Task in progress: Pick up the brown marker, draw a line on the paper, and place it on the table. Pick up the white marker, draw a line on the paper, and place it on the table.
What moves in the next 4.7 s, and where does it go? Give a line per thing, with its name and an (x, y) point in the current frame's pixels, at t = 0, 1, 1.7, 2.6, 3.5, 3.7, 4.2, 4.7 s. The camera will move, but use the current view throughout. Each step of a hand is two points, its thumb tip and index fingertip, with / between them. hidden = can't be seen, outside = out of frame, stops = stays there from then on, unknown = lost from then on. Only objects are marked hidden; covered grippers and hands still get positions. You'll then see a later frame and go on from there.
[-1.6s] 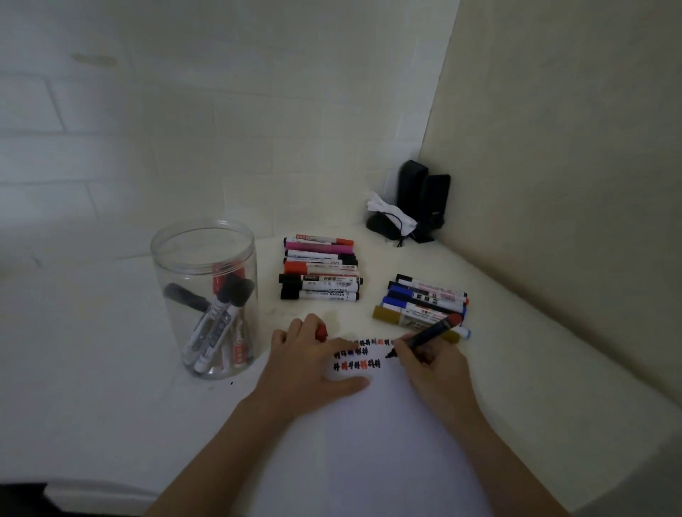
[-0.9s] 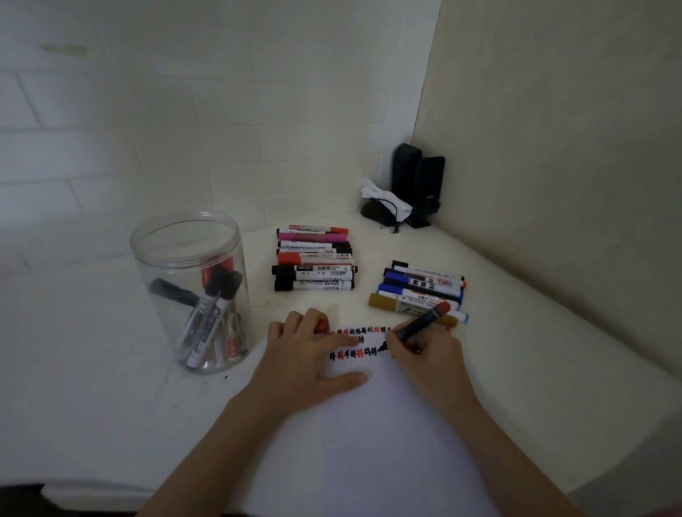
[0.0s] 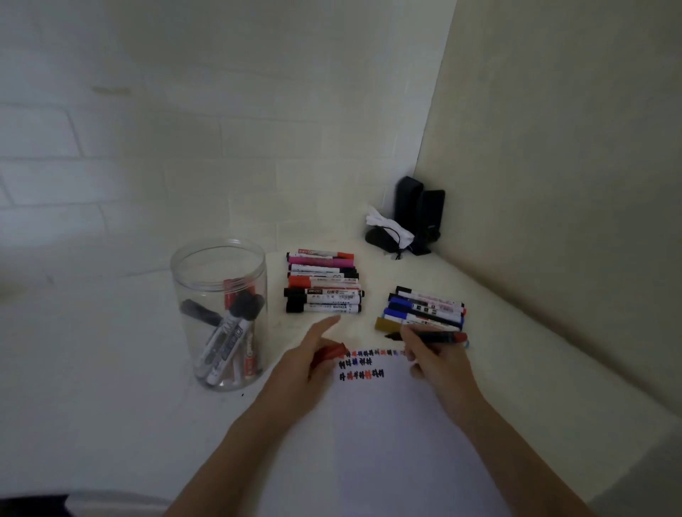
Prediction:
black marker with reddish-brown cap: (428, 337) (362, 343) (365, 351) (419, 341) (413, 344) stops
white marker with black cap: (325, 301) (325, 301) (325, 301) (330, 299) (424, 351) (438, 348) (434, 352) (429, 353)
left hand: (333, 359)/(342, 323) (333, 358)/(339, 343) (332, 354)/(336, 339) (318, 297)/(319, 285) (383, 380)/(368, 340) (381, 387)/(365, 344) (380, 385)/(369, 351) (382, 385)/(368, 352)
right hand: (403, 329)/(400, 331) (350, 339)/(351, 349) (374, 349)/(369, 345) (405, 355)/(403, 350) (418, 343)/(413, 345) (436, 337)/(423, 341) (405, 354)/(405, 360) (400, 356)/(401, 364)

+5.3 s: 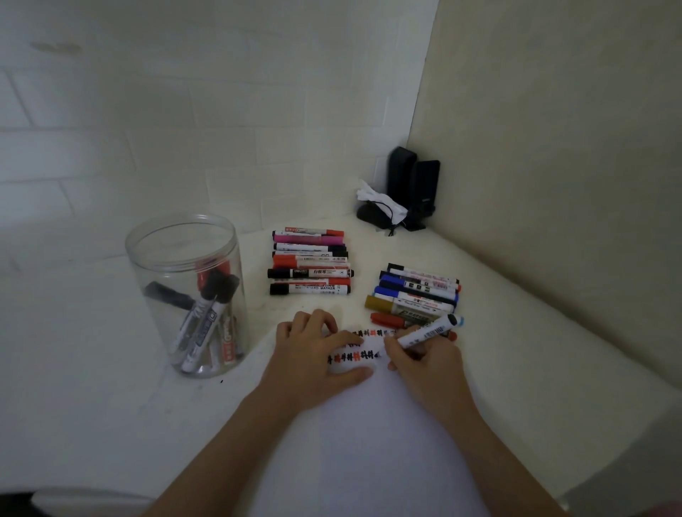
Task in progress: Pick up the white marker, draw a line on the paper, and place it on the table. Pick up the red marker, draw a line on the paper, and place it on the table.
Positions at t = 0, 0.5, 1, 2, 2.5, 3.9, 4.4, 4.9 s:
white marker with black cap: (421, 335) (427, 334) (433, 329) (372, 336) (412, 331) (397, 322) stops
white marker with black cap: (310, 289) (310, 289) (310, 289) (310, 289) (310, 289) (319, 293) (385, 335) (401, 326)
white marker with red cap: (313, 281) (313, 281) (313, 281) (313, 281) (313, 281) (313, 281) (313, 281) (297, 340)
left hand: (371, 366)/(359, 332) (327, 345)/(319, 326) (350, 341)/(355, 329) (349, 347)/(350, 333) (362, 351)/(344, 314) (309, 294)/(308, 281) (360, 345)/(365, 341) (341, 336)/(339, 324)
right hand: (390, 339)/(391, 347) (389, 340)/(397, 353) (398, 323)/(396, 321) (362, 327)/(361, 324) (421, 332)/(418, 322) (396, 330)/(390, 317) (367, 327)/(366, 342) (402, 314)/(396, 320)

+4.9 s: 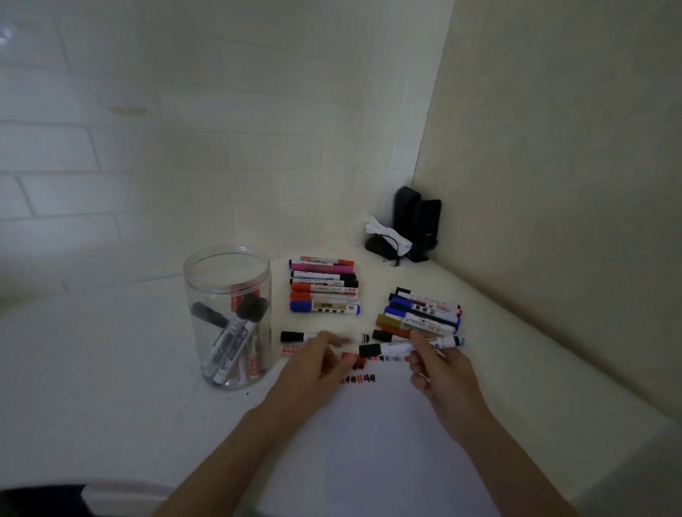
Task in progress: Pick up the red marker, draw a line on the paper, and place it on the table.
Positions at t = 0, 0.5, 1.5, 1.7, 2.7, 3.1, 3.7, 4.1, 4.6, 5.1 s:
white marker with black cap: (407, 348) (391, 377) (407, 379) (412, 343) (421, 345) (417, 347) (420, 348) (429, 346) (402, 344) (381, 344)
left hand: (355, 354)/(352, 345) (348, 338)/(364, 342) (357, 354)/(361, 344) (351, 358)/(354, 347) (375, 387)/(368, 362) (374, 386)/(368, 360) (367, 378)/(366, 344) (349, 362)/(355, 348) (345, 361)/(353, 344) (344, 358)/(351, 343)
right hand: (408, 336)/(403, 342) (395, 376)/(385, 372) (409, 353)/(391, 336) (392, 354)/(390, 340) (389, 356)/(392, 367) (387, 356)/(391, 369) (391, 355)/(394, 372) (397, 349)/(396, 355) (385, 340)/(374, 345) (365, 337)/(362, 342)

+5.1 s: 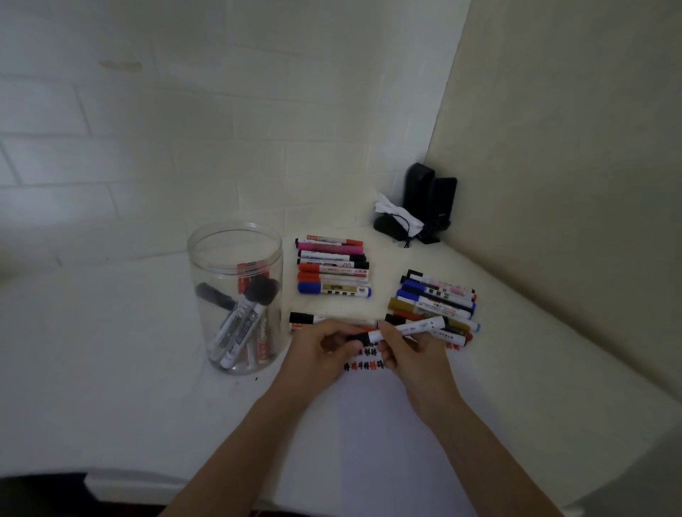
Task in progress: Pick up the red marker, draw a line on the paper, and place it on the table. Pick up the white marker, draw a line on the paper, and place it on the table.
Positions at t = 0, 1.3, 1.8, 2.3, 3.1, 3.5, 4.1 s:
white marker with black cap: (401, 330) (430, 303) (438, 307) stops
white marker with red cap: (320, 328) (337, 331) (373, 339) (428, 334) (406, 340) (432, 328) (441, 344)
left hand: (358, 344)/(366, 327) (336, 330)/(337, 320) (367, 338)/(377, 338) (377, 340)/(385, 331) (392, 352)/(390, 354) (387, 365)/(370, 323) (391, 380)/(376, 340)
right hand: (382, 322)/(377, 327) (429, 294)/(431, 279) (368, 350)/(370, 322) (402, 333)/(409, 343) (398, 327)/(396, 350) (436, 318)/(423, 320) (413, 342)/(413, 345)

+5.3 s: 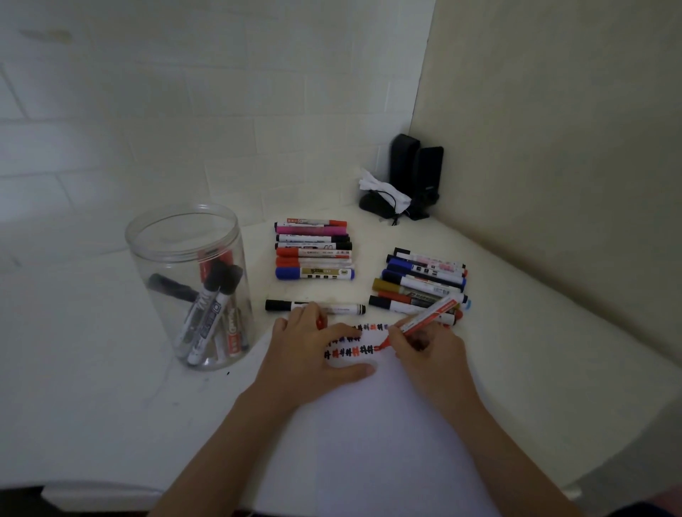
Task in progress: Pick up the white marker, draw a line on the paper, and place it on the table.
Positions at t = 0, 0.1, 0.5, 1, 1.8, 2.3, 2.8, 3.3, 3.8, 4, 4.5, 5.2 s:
white marker with red cap: (424, 318) (423, 317) (423, 318) (432, 310) (385, 324) (387, 333) (325, 303) (121, 158) (180, 284) (197, 318) stops
white marker with black cap and black band: (315, 307) (315, 307) (315, 307) (315, 307) (315, 307) (315, 307) (315, 307) (315, 307) (315, 307) (323, 309) (330, 288) (414, 312)
left hand: (371, 368)/(356, 326) (371, 366)/(356, 325) (371, 366)/(357, 326) (338, 339)/(338, 314) (338, 339)/(348, 325) (344, 350)/(352, 332) (296, 293)/(288, 261) (67, 104)/(20, 60) (297, 224)/(297, 215) (310, 328)/(318, 309) (307, 333)/(304, 322) (372, 319)/(378, 308)
right hand: (391, 325)/(392, 339) (389, 324)/(389, 339) (390, 327)/(392, 343) (400, 314)/(399, 316) (359, 321)/(360, 342) (359, 330)/(357, 347) (349, 347)/(352, 340) (295, 269)/(295, 261) (357, 293)/(348, 288) (359, 308)/(353, 296) (346, 291)/(347, 291) (413, 302)/(402, 306)

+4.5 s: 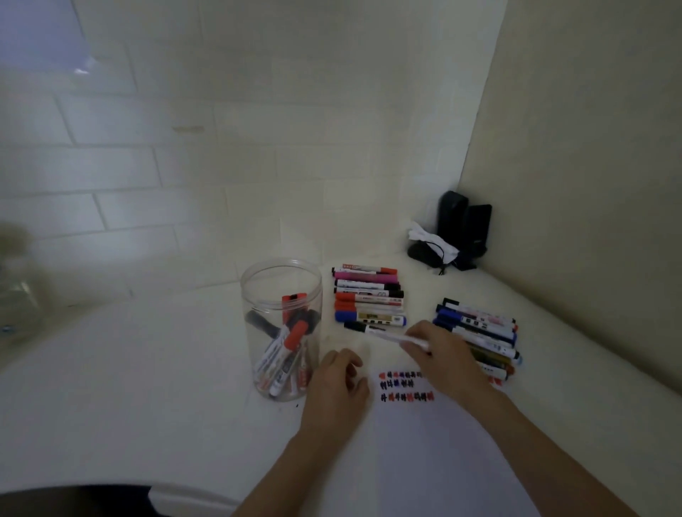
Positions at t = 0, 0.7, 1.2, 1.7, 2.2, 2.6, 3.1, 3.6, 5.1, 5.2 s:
white marker with black cap and black band: (388, 335) (470, 366) (474, 374) (444, 387) (443, 384) (483, 381) (488, 355) (483, 362) (480, 361) (486, 361)
left hand: (365, 375)/(364, 364) (429, 368)/(433, 358) (444, 383)/(445, 385) (409, 348)/(421, 351) (390, 336)/(406, 341) (405, 351)/(405, 349) (404, 375)/(401, 363) (431, 403)/(422, 382) (401, 376)/(397, 349) (399, 376)/(397, 360)
right hand: (402, 339)/(403, 338) (469, 356)/(458, 358) (449, 367)/(441, 377) (451, 390)/(438, 385) (436, 387)/(425, 387) (467, 373)/(451, 351) (454, 361)/(452, 376) (450, 374)/(457, 393) (449, 377)/(461, 397) (453, 372)/(460, 393)

